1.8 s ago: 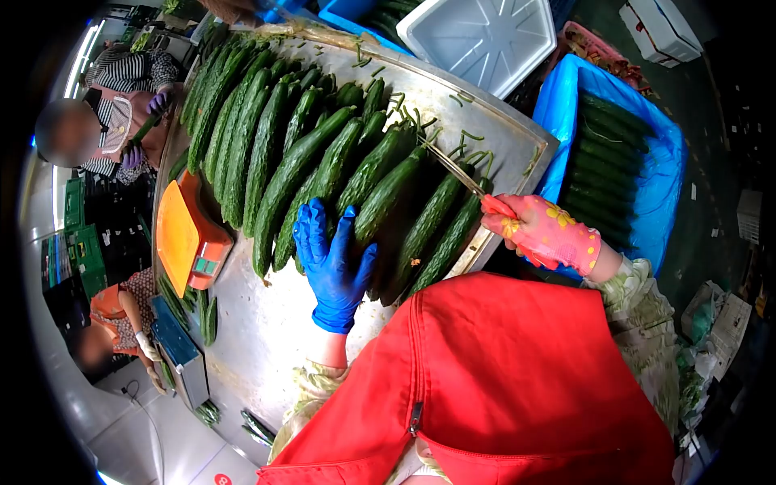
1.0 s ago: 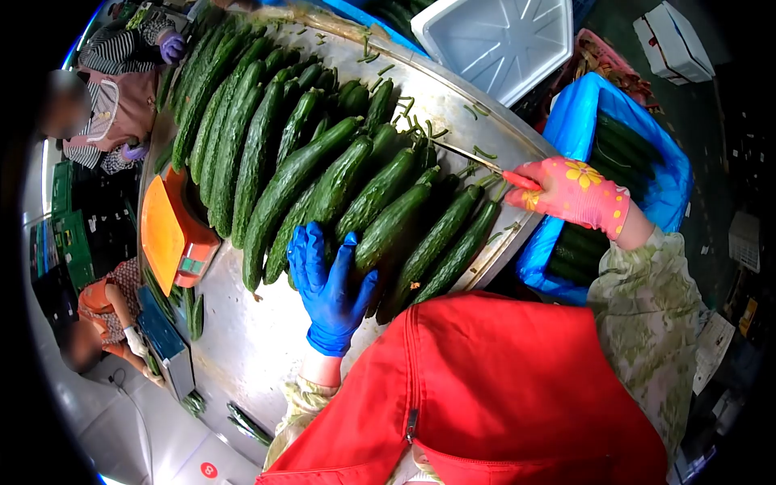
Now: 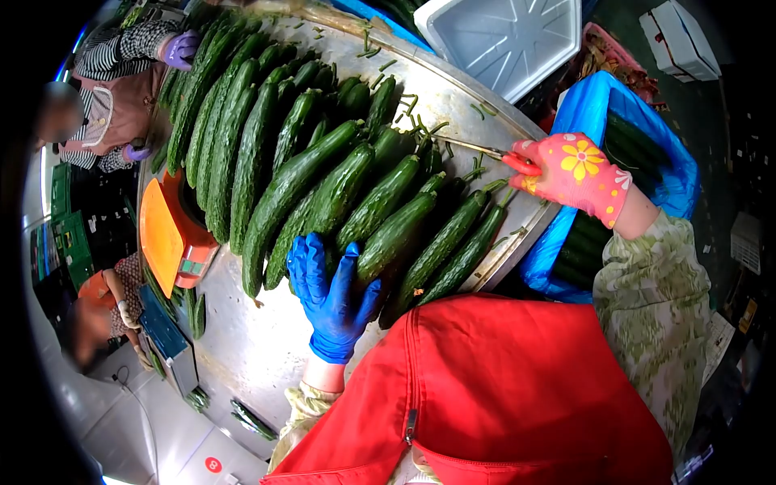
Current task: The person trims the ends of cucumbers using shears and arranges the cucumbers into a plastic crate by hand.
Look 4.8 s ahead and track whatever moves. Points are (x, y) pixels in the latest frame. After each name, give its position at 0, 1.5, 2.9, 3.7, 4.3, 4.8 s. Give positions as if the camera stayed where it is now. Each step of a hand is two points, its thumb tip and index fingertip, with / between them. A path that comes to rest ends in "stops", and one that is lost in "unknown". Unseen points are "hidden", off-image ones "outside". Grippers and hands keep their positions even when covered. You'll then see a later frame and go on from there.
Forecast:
red-handled shears: (498, 154) (475, 173) (534, 217) (554, 241) (574, 254) (552, 248)
left hand: (370, 280)/(350, 246) (370, 279)/(349, 248) (423, 283)/(437, 259) stops
right hand: (520, 183)/(528, 163) (495, 190)/(546, 196) (547, 245)/(566, 253) (564, 273)/(582, 281) (577, 287)/(588, 273) (560, 280)/(574, 268)

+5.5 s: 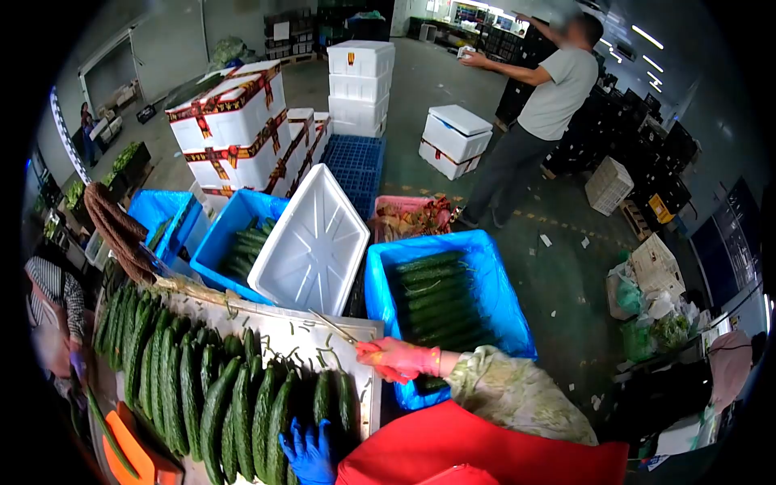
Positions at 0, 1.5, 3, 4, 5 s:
red-handled shears: (354, 342) (342, 343) (337, 336) (348, 327) (338, 333)
left hand: (324, 440)/(323, 421) (324, 443)/(318, 421) (195, 427)/(176, 403) (204, 305)/(207, 293) (219, 330)/(214, 330)
right hand: (359, 360)/(364, 363) (344, 353)/(342, 359) (342, 352)/(335, 354) (349, 339)/(337, 345) (343, 343)/(334, 349)

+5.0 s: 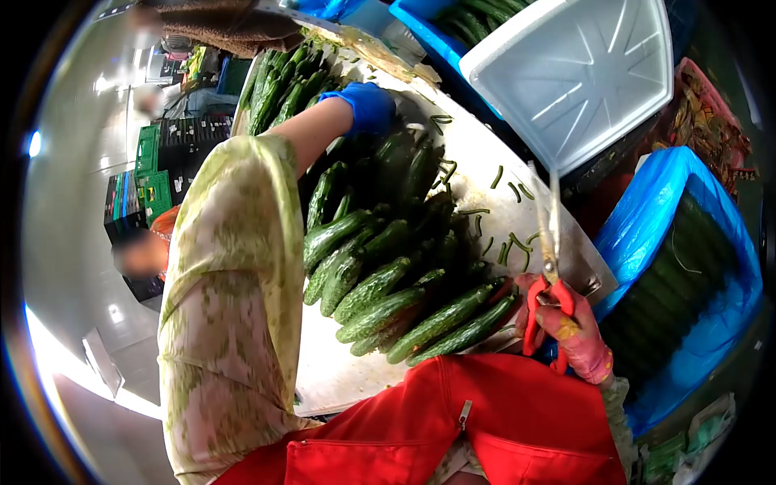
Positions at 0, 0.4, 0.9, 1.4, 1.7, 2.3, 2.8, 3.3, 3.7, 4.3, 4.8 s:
red-handled shears: (550, 274) (454, 168) (404, 138) (406, 139) (417, 148) (493, 206) (498, 213) (493, 209) (534, 286) (555, 306) (559, 292)
left hand: (384, 124)/(380, 119) (279, 143)/(282, 117) (299, 251)/(275, 216) (303, 249)/(275, 216) (303, 248)/(274, 214) (284, 140)/(286, 113) (369, 113)/(379, 91) (329, 105)/(338, 79) (294, 339)/(287, 318) (329, 380)/(322, 365) (344, 385)/(335, 369)
right hand: (540, 309)/(525, 286) (458, 188)/(493, 216) (381, 139)/(416, 149) (376, 145)/(409, 148) (398, 153)/(432, 161) (494, 230)/(505, 252) (496, 235)/(510, 253) (488, 207)/(489, 227) (515, 314)/(509, 302) (531, 309)/(535, 292) (538, 297)/(543, 276)

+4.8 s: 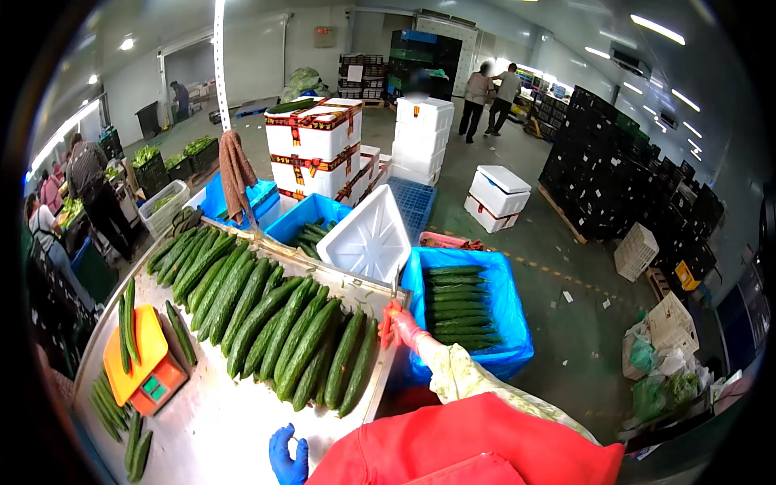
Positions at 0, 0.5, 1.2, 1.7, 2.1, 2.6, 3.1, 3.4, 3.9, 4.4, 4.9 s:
red-handled shears: (393, 303) (393, 304) (394, 300) (394, 299) (393, 299) (415, 298) (395, 300) (369, 298) (372, 289) (278, 435) (245, 472)
left hand: (304, 446)/(288, 431) (300, 446)/(286, 433) (297, 446)/(285, 434) (300, 447)/(285, 434) (306, 447)/(294, 433) (336, 424)/(321, 407) (308, 416)/(292, 416) (345, 377)/(344, 359) (339, 376)/(331, 369) (286, 445)/(274, 439) outside
right hand: (386, 307)/(383, 308) (385, 306)/(385, 308) (385, 305)/(383, 308) (384, 305)/(385, 307) (389, 301)/(383, 310) (413, 302)/(402, 309) (398, 306)/(392, 306) (374, 304)/(368, 307) (370, 301)/(360, 302) (293, 415)/(272, 404) (273, 335)/(264, 308)

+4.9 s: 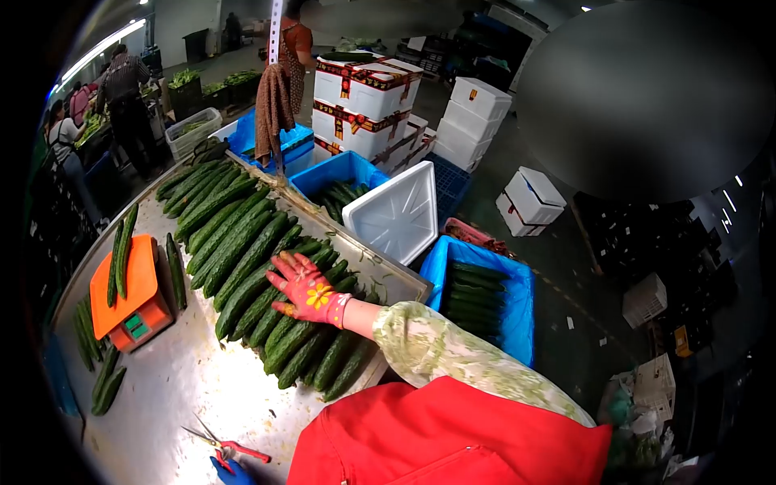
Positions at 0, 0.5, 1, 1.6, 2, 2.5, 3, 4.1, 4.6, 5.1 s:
left hand: (228, 458)/(235, 455) (212, 398)/(198, 383) (226, 329)/(220, 319) (221, 318)/(236, 319) (223, 329)/(229, 322) (229, 334)/(229, 325) (242, 335)/(244, 329) (239, 351)/(243, 343) (270, 351)/(270, 343) (268, 336)/(272, 337)
right hand: (274, 305)/(271, 272) (286, 285)/(275, 254) (286, 278)/(274, 252) stops

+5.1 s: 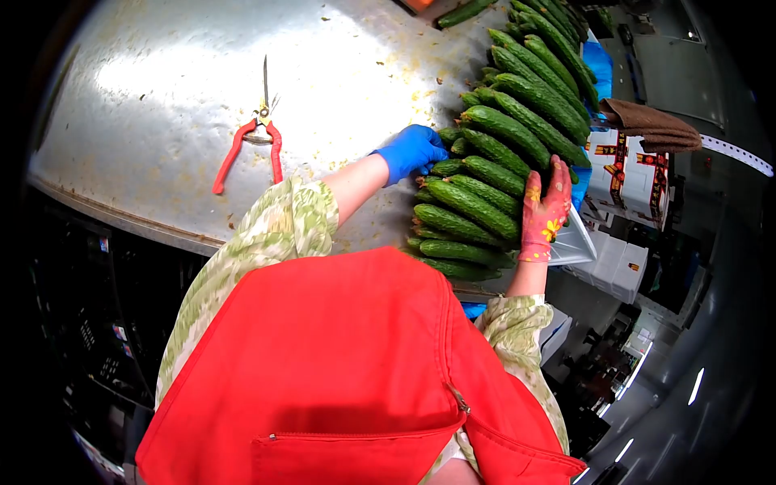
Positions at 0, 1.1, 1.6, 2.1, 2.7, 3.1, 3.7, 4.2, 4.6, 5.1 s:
left hand: (447, 154)/(444, 157) (416, 180)/(417, 178) (424, 182)/(432, 176) (426, 182)/(432, 176) (426, 183)/(424, 187) (422, 179)/(421, 188) (410, 211)/(412, 209) (414, 234)/(412, 225) (425, 220)/(424, 223) (398, 224)/(398, 230)

